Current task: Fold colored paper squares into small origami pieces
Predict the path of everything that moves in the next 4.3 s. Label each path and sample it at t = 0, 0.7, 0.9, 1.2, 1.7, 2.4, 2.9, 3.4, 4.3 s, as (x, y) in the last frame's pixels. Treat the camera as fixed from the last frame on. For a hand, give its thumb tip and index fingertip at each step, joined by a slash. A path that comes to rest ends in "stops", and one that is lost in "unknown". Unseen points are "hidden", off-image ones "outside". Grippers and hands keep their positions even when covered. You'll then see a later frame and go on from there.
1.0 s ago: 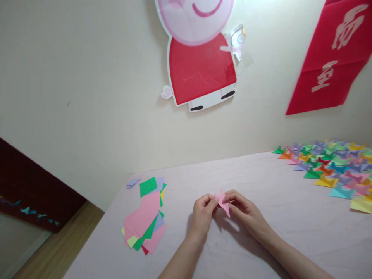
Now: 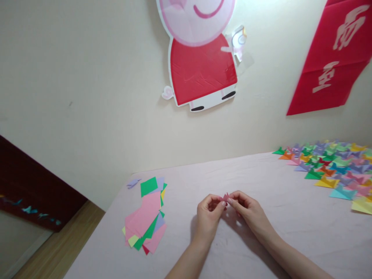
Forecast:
pink origami piece: (226, 199) (224, 200) (226, 201) (226, 203) (228, 206) (226, 208) (229, 206) (230, 205) (224, 206)
left hand: (225, 202)/(224, 203) (226, 201)/(216, 200) (225, 204)/(218, 200) (224, 206)/(220, 200) (227, 208)/(223, 200) (232, 214)/(227, 221) (231, 208)/(230, 218) (231, 206)/(233, 215) (226, 204)/(230, 205)
right hand: (226, 198)/(227, 203) (225, 199)/(226, 195) (223, 204)/(224, 205) (224, 203)/(227, 208) (226, 202)/(227, 208) (226, 200)/(229, 210) (229, 198)/(232, 207) (233, 193)/(232, 200) (228, 202)/(227, 203)

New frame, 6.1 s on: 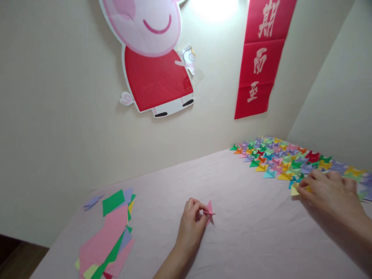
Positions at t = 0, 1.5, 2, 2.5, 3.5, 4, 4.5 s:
pink origami piece: (209, 212) (274, 181) (276, 179) stops
pale yellow origami piece: (298, 190) (292, 193) (292, 193) (293, 190) (287, 189) stops
left hand: (206, 214)/(209, 215) (226, 210)/(228, 203) (213, 216)/(216, 213) (214, 216)/(217, 214) (215, 219)/(219, 215) (148, 236)/(153, 222) (118, 250)/(110, 234)
right hand: (300, 181)/(303, 190) (278, 177)/(284, 183) (280, 175)/(286, 183) (298, 184)/(303, 191) unknown

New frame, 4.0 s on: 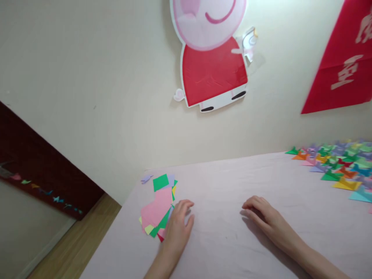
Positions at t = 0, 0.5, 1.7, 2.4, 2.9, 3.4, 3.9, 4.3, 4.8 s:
green paper square: (162, 223) (162, 223) (162, 223) (162, 221) (170, 228) (230, 221) (242, 219) (254, 229) (262, 228)
left hand: (191, 217)/(195, 207) (166, 220)/(160, 206) (157, 227)/(157, 215) (156, 228)/(158, 223) (162, 216)/(158, 229) (217, 204)/(213, 219) (228, 215)/(226, 226) (225, 223)/(237, 218) (235, 225)/(241, 205)
right hand: (245, 210)/(245, 215) (246, 212)/(244, 214) (252, 213)/(246, 214) (247, 212)/(245, 217) (246, 211)/(243, 213) (236, 213)/(245, 224) (249, 202)/(246, 201) (266, 216)/(262, 222) (265, 211)/(268, 217)

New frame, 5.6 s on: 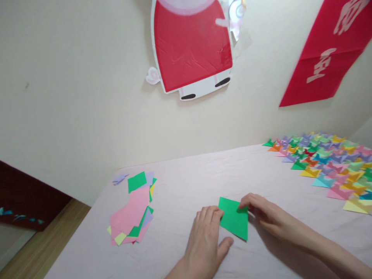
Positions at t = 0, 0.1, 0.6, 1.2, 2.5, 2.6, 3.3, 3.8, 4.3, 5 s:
green paper square: (234, 218) (233, 218) (228, 210) (225, 208) (225, 208) (225, 208) (228, 209) (225, 210) (223, 212) (225, 219)
left hand: (227, 238)/(227, 216) (227, 238)/(227, 215) (225, 237)/(226, 211) (221, 234)/(229, 213) (224, 235)/(229, 216) (224, 235)/(229, 215) (225, 233)/(222, 218) (217, 237)/(219, 220) (210, 243)/(213, 213) (237, 262)/(223, 222)
right hand: (253, 215)/(240, 213) (254, 218)/(242, 215) (237, 210)/(238, 217) (233, 202)/(232, 205) (233, 200)/(229, 203) (232, 201)/(229, 203) (247, 203)/(243, 194) (229, 211)/(226, 198) (235, 215)/(225, 206) (238, 221)/(231, 225)

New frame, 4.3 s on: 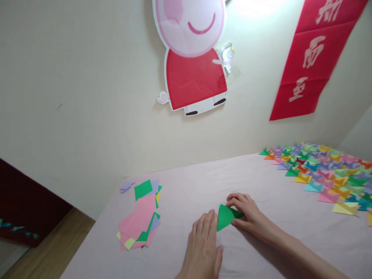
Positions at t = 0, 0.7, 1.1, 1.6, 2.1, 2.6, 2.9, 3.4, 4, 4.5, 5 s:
green paper square: (226, 216) (227, 222) (225, 220) (218, 215) (219, 214) (219, 215) (220, 213) (221, 216) (222, 222) (220, 218) (220, 217)
left hand: (215, 245)/(217, 216) (241, 262)/(226, 225) (228, 245)/(221, 218) (226, 250)/(217, 220) (231, 248)/(220, 224) (232, 246)/(221, 224) (231, 245)/(221, 224) (222, 251)/(212, 230) (216, 249)/(213, 210) (226, 262)/(222, 225) (238, 261)/(223, 221)
right hand: (236, 218)/(227, 210) (239, 223)/(234, 227) (239, 224)/(224, 224) (224, 209)/(221, 209) (224, 210)/(220, 212) (223, 210)/(220, 212) (220, 217)/(218, 210) (239, 208)/(230, 200) (232, 219)/(227, 225) (224, 212)/(227, 217) (225, 214)/(220, 213)

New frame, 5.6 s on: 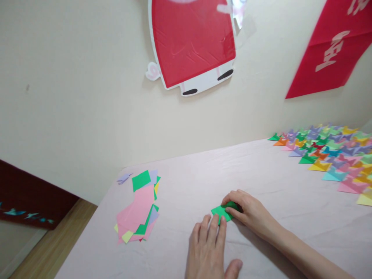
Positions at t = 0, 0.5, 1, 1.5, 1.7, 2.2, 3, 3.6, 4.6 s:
green paper square: (224, 212) (223, 213) (223, 213) (223, 212) (224, 211) (225, 213) (225, 209) (218, 207) (217, 205)
left hand: (238, 263)/(225, 220) (244, 263)/(227, 221) (244, 264)/(227, 220) (246, 267)/(225, 223) (245, 267)/(224, 225) (235, 264)/(218, 228) (216, 223)/(225, 226) (224, 239)/(223, 211) (232, 243)/(223, 211)
right hand: (228, 207)/(224, 208) (228, 206)/(224, 209) (228, 206)/(224, 209) (227, 216)/(223, 209) (230, 215)/(220, 204) (239, 204)/(227, 192) (254, 227)/(231, 216) (223, 199)/(224, 201) (222, 196)/(222, 199)

